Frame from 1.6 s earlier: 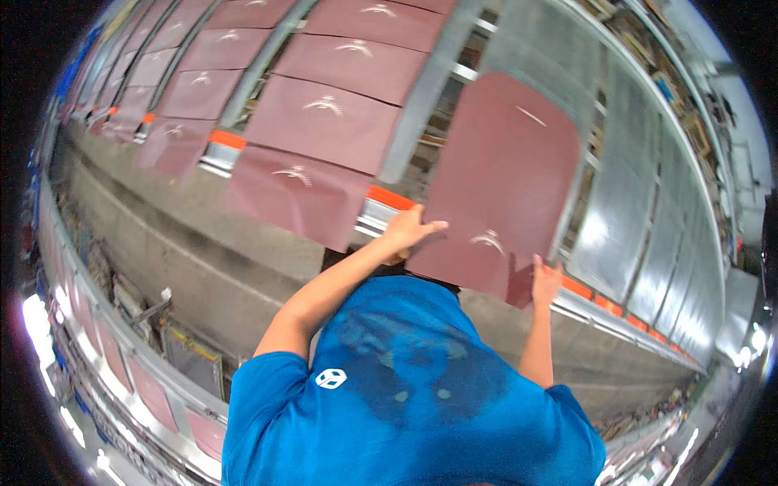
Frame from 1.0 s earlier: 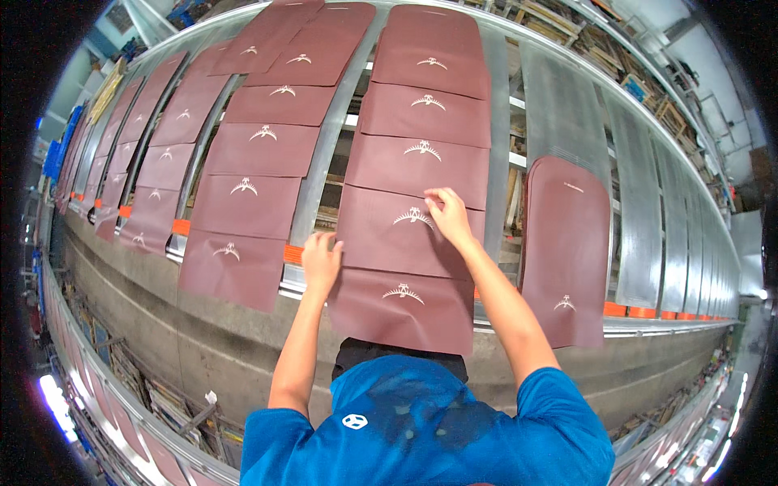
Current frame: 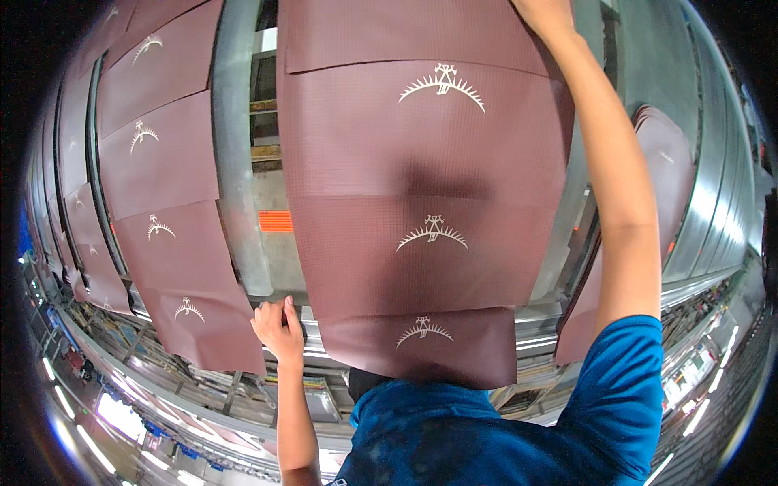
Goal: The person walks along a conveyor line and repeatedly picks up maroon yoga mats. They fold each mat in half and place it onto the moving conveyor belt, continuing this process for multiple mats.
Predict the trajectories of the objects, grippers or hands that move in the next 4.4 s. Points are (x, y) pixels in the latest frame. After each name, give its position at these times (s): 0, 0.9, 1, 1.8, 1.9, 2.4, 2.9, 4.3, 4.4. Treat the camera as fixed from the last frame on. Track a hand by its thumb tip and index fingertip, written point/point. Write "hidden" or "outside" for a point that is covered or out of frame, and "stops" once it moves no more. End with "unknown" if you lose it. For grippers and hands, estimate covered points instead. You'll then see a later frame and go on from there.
stack of maroon mats: (425, 85) (430, 88) (431, 89) (423, 89) (420, 90) (427, 124) (430, 163) (430, 168) (432, 170)
left hand: (288, 300)/(286, 305) (288, 305)/(287, 308) (288, 305)/(287, 308) (287, 305)/(288, 309) (287, 305)/(287, 309) (290, 298)/(289, 302) (294, 289)/(289, 292) (340, 247)/(326, 232) (342, 243)/(329, 224)
right hand: outside (515, 75)/(526, 30) (514, 75)/(524, 30) (471, 55)/(465, 35) (467, 61)/(463, 40) (466, 179)/(461, 171) (460, 185)/(456, 172) (526, 257)/(535, 253) (528, 257)/(535, 255)

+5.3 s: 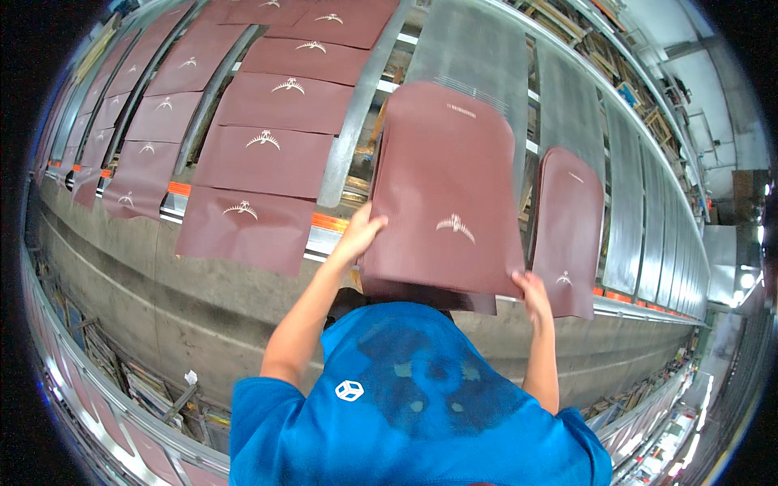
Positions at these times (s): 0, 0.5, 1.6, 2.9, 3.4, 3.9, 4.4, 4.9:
stack of maroon mats: (445, 188) (438, 211) (445, 208) (604, 168) (557, 244) (639, 287) (589, 242) (589, 245)
left hand: (383, 220)/(388, 207) (373, 273)/(363, 267) (388, 183)/(379, 187) (431, 136)/(437, 120) (377, 147)/(364, 123) (533, 179)/(529, 174) (531, 206)/(517, 203) (509, 233)/(504, 226)
right hand: (514, 274)/(512, 276) (494, 311)/(496, 316) (488, 192)/(497, 199) (581, 200)/(578, 194) (562, 217)/(567, 209) (660, 273)/(658, 269) (585, 234)/(585, 229) (583, 249)/(583, 245)

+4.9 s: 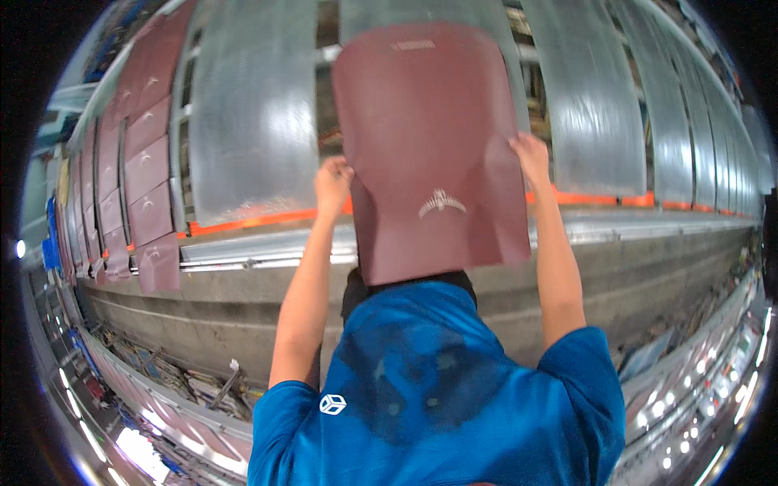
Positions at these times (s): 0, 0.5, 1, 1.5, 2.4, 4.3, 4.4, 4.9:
stack of maroon mats: (432, 148) (430, 157) (434, 160) (425, 142) (403, 123) stops
stack of maroon mats: (148, 134) (148, 134) (148, 134) (148, 134) (148, 134) (188, 131) (188, 128) (192, 104)
left hand: (349, 169)/(343, 161) (356, 182)/(340, 175) (367, 183)/(340, 170) (380, 199)/(348, 183) (230, 345)/(233, 339) unknown
right hand: (510, 142)/(515, 136) (522, 166)/(532, 155) (513, 204)/(524, 183) (507, 201)/(525, 183) (199, 295)/(194, 292) (151, 91)/(159, 86) (152, 85)/(161, 79) (190, 82)/(202, 74)

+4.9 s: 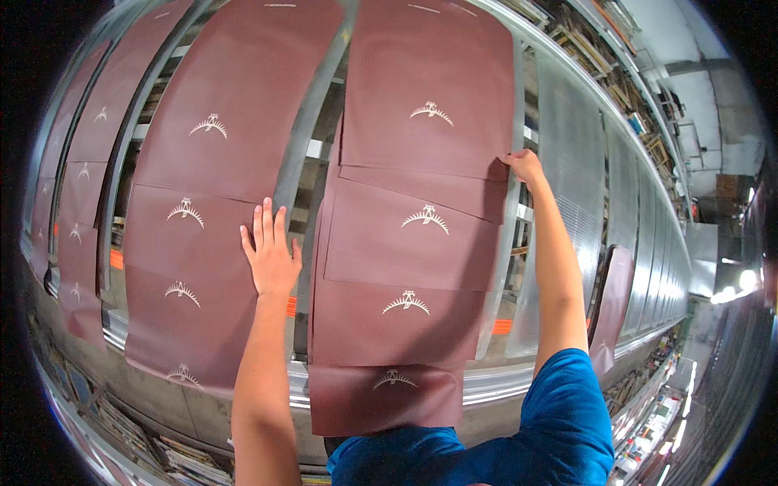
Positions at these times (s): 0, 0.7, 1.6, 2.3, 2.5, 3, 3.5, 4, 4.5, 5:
stack of maroon mats: (423, 152) (424, 142) (427, 171) (428, 176) (436, 158) (440, 158) (445, 158) (451, 143) (442, 158) (442, 150)
right hand: (500, 158)/(511, 163) (491, 142)/(516, 143) (503, 208)/(504, 202) (476, 243)/(493, 238) (490, 223)/(500, 224) (491, 231)/(488, 232) (493, 230)/(491, 233) (500, 219)/(464, 227) (501, 230)/(494, 234) (500, 237)/(493, 242)

